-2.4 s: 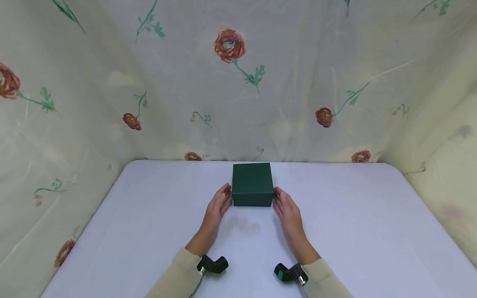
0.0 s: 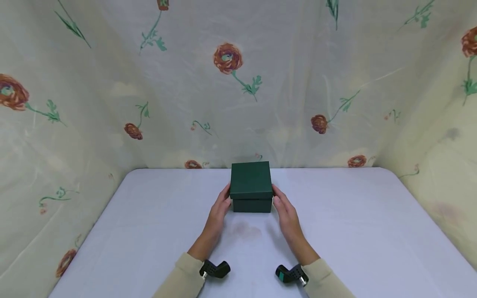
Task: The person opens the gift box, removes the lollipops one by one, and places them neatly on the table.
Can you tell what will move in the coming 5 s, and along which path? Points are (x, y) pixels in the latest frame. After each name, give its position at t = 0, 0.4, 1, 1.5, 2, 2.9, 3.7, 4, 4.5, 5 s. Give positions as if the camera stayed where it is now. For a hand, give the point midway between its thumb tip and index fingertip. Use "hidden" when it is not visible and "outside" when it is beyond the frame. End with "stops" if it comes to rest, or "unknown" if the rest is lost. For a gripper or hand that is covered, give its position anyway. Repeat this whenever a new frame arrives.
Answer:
dark green box lid: (251, 180) (243, 173) (233, 167) (213, 162) (202, 170) (197, 187) (195, 198) stops
left hand: (236, 187) (228, 180) (219, 176) (200, 173) (188, 170) (186, 178) (183, 186) stops
right hand: (277, 188) (269, 183) (260, 177) (242, 172) (232, 170) (224, 175) (223, 184) (224, 185) (224, 186) (229, 182)

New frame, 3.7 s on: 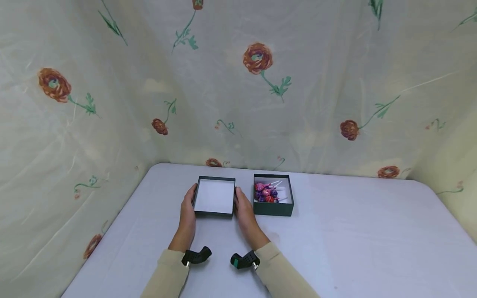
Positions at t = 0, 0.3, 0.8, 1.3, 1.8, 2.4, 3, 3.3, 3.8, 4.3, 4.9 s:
left hand: (203, 184) (203, 185) (202, 186) (200, 185) (225, 174) (257, 185) stops
right hand: (243, 185) (244, 186) (244, 187) (250, 183) (274, 173) (282, 174) (284, 174) (283, 171) (287, 169) (293, 168) (284, 169)

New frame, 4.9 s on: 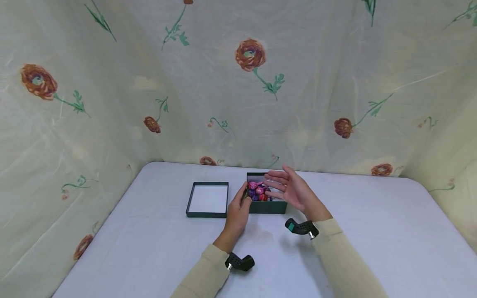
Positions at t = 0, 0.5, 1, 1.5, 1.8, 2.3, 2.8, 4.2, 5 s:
red lollipop: (262, 197) (262, 197) (262, 197) (262, 197) (262, 197) (262, 198) (261, 198) (260, 191) (265, 181)
right hand: (278, 167) (271, 174) (267, 188) (267, 192) (266, 193) (267, 193) (267, 195) (265, 189) (270, 179)

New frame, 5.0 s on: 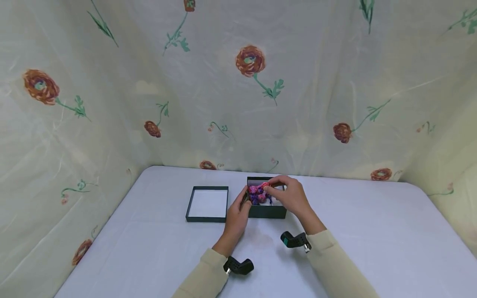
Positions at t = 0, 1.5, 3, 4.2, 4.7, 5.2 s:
red lollipop: (265, 185) (304, 193) (302, 203) stops
right hand: (270, 183) (306, 190) (303, 195) (301, 187) (286, 178) (267, 180)

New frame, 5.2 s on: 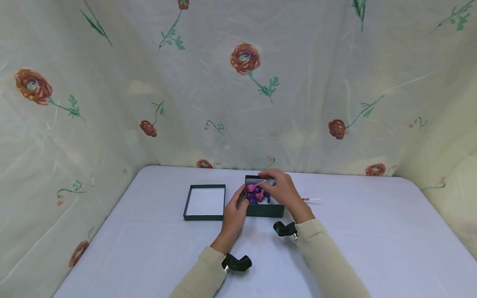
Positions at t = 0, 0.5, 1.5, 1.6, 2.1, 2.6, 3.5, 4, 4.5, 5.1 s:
pink lollipop: (251, 188) (251, 188) (250, 189) (250, 189) (252, 190) (253, 190) (263, 174) (288, 175) (297, 181) (296, 189)
right hand: (263, 177) (257, 182) (256, 186) (256, 186) (257, 186) (257, 185) (267, 172) (291, 172) (299, 178) (298, 185)

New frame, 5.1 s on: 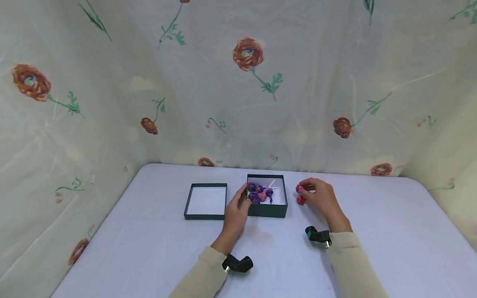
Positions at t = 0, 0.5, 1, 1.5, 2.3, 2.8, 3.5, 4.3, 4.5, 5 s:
right hand: (301, 185) (300, 186) (301, 185) (303, 182) (290, 180) (283, 177) (266, 185) (263, 192) stops

